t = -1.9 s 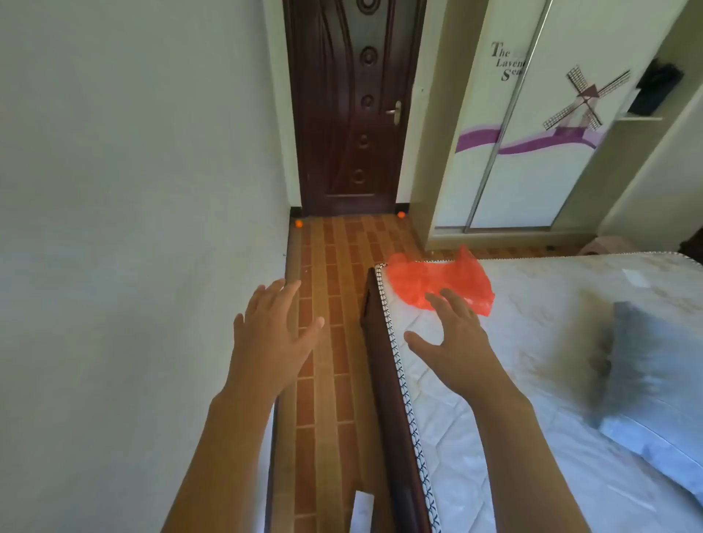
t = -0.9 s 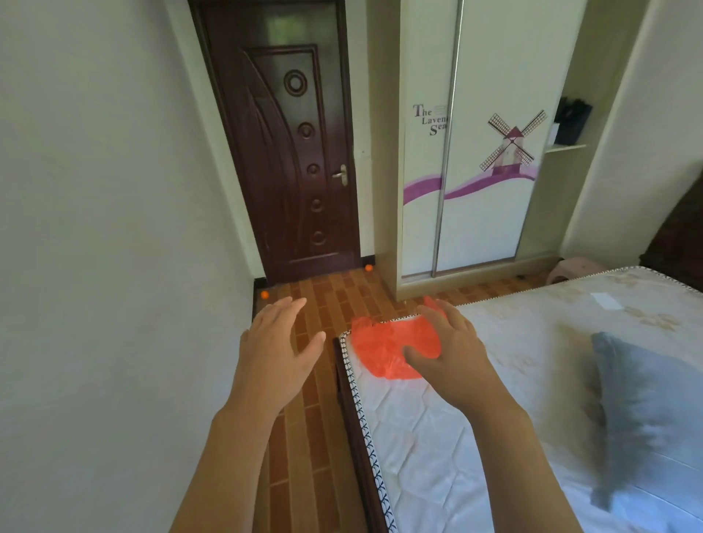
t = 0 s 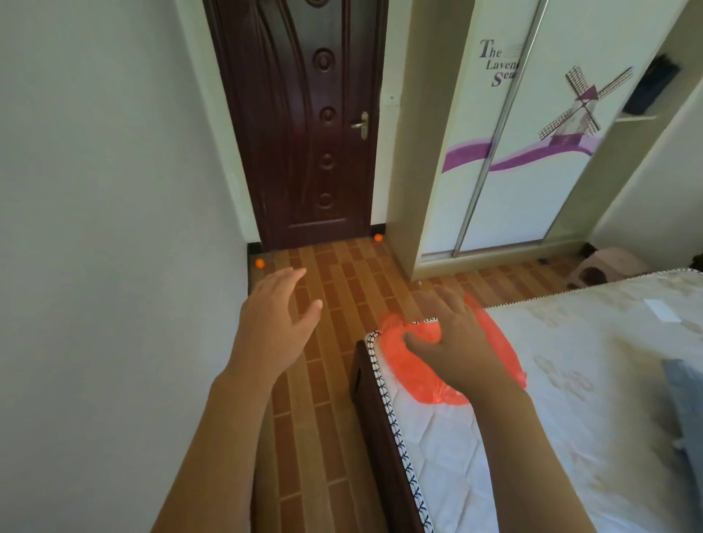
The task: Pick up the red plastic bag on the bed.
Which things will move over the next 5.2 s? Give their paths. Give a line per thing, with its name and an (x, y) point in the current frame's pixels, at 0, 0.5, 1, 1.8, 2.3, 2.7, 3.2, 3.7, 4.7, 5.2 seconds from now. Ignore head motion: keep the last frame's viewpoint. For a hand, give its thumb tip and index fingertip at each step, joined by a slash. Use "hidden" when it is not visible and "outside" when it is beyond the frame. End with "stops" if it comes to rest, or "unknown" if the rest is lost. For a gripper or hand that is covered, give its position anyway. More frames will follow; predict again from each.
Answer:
left hand: (321, 298)/(303, 268) (290, 252)/(275, 227) (301, 201)/(289, 185) (320, 149)/(314, 137) (331, 133)/(332, 124) (343, 128)/(346, 121) (395, 116)/(400, 111) (457, 137)/(466, 133) (462, 233)/(476, 240) (447, 265)/(459, 273)
right hand: (406, 333)/(413, 296) (362, 278)/(373, 247) (354, 221)/(365, 201) (355, 161)/(370, 149) (357, 147)/(375, 138) (365, 142)/(382, 133) (413, 131)/(431, 126) (467, 157)/(490, 159) (440, 240)/(448, 260) (421, 276)/(426, 293)

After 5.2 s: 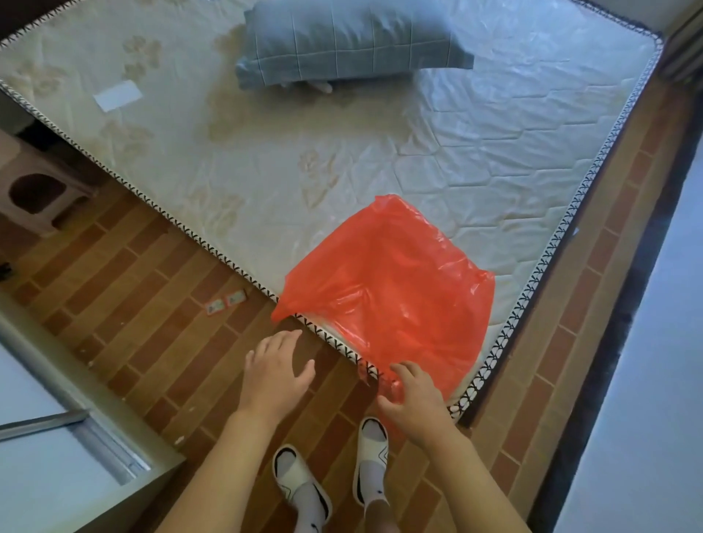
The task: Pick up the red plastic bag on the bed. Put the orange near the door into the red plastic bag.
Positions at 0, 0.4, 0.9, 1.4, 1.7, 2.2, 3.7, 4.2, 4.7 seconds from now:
red plastic bag: (390, 291) (390, 291) (390, 291) (398, 294) (411, 300) (410, 300) (367, 429) (214, 509) outside
left hand: (312, 359)/(299, 331) (310, 338)/(301, 319) (298, 323)/(275, 297) (321, 338)/(318, 341) (330, 351)/(325, 360) (334, 354)/(324, 367) (281, 371)/(267, 399) (97, 393)/(97, 422) outside
right hand: (378, 395)/(389, 364) (382, 402)/(388, 378) (379, 385)/(383, 364) (403, 416)/(411, 399) (409, 427)/(420, 409) (431, 428)/(431, 389) (490, 402)/(458, 390) (296, 419)/(315, 362) (149, 387)/(175, 380)

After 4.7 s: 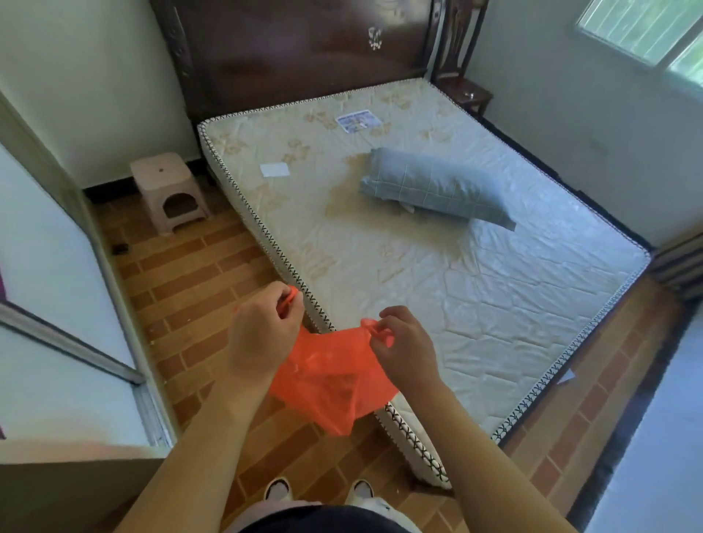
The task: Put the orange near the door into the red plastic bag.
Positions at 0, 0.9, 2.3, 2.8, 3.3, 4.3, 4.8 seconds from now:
red plastic bag: (333, 371) (240, 327) outside outside hidden outside outside
left hand: (297, 293)/(291, 303) (180, 324)/(174, 327) unknown
right hand: (369, 331)/(375, 333) (270, 273)/(265, 269) outside outside outside unknown

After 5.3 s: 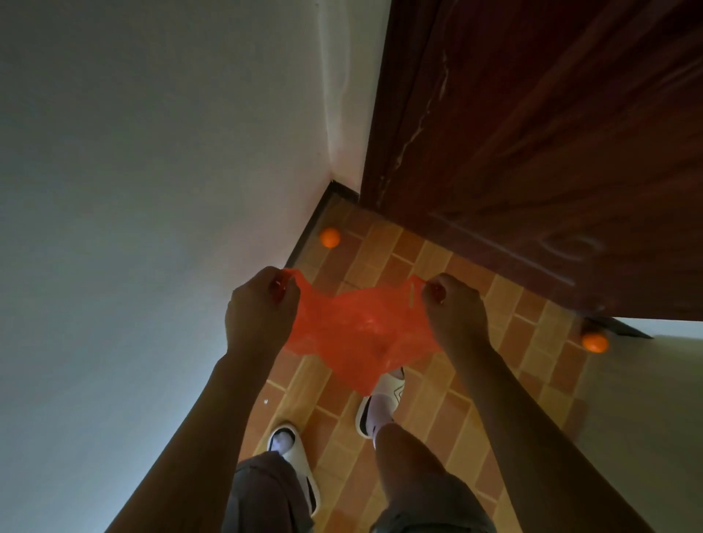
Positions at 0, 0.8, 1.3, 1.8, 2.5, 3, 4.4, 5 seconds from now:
red plastic bag: (359, 330) (361, 299) (367, 296) (364, 296) (351, 309) (350, 309) (361, 309) (356, 312)
left hand: (290, 280)/(295, 285) (318, 258)/(308, 242) (356, 272)/(368, 256) (352, 284)/(353, 279) (367, 271)/(376, 256) (319, 272)/(326, 252) (312, 274)/(310, 273) (351, 289)/(357, 279)
right hand: (426, 285)/(425, 291) (411, 266)/(413, 265) (403, 277)/(405, 273) (382, 271)/(387, 244) (349, 309)/(358, 272) (360, 306)/(371, 277) (400, 287)/(400, 278) (376, 283)/(376, 277)

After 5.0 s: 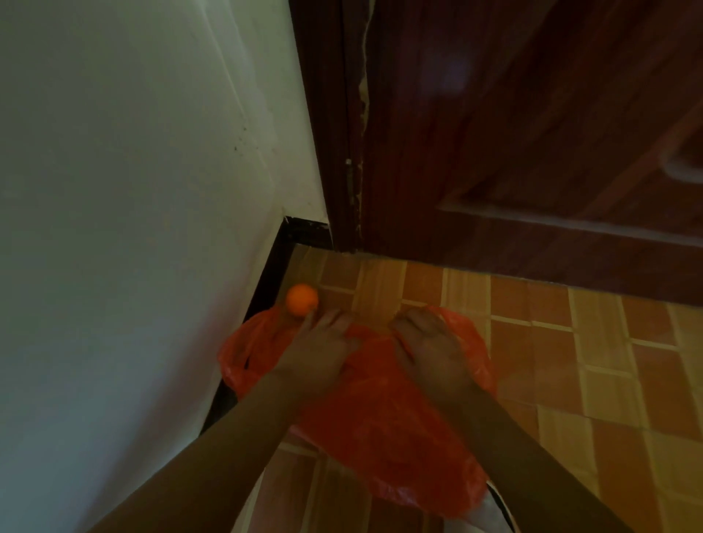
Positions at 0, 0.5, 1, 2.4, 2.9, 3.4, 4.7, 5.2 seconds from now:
red plastic bag: (373, 409) (365, 406) (358, 390) (382, 397) (400, 398) (397, 399) (379, 406) (366, 413)
left hand: (353, 366)/(359, 345) (332, 327)/(343, 323) (304, 318)/(303, 309) (279, 401)/(296, 360) (335, 387)/(358, 359) (364, 391)/(365, 359) (334, 392)/(341, 341) (298, 393)/(285, 345)
right hand: (394, 340)/(391, 330) (379, 443)/(361, 398) (394, 484)/(395, 444) (423, 374)/(399, 339) (420, 395)/(394, 345) (399, 389)/(408, 321) (375, 390)/(378, 323) (306, 324)/(299, 287)

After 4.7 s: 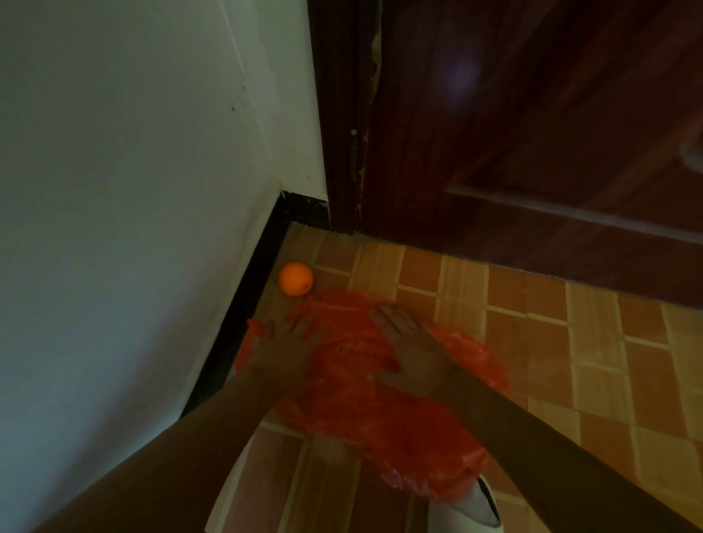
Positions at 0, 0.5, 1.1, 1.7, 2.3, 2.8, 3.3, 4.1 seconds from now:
red plastic bag: (371, 390) (358, 397) (355, 399) (374, 397) (381, 396) (382, 395) (391, 386) hidden
small orange: (295, 279) (295, 279) (293, 286) (364, 348) (376, 366) (376, 366) (384, 365) outside
left hand: (326, 374)/(335, 322) (288, 374)/(277, 324) (283, 365)/(278, 321) (299, 359)/(292, 328) (299, 363)/(294, 332) (308, 364)/(302, 336) (316, 333)/(319, 352) unknown
right hand: (368, 373)/(374, 306) (299, 304)/(294, 265) (296, 301)/(287, 270) (361, 364)/(358, 327) (402, 365)/(414, 325) (444, 394)/(452, 340) (491, 366)/(475, 359) unknown

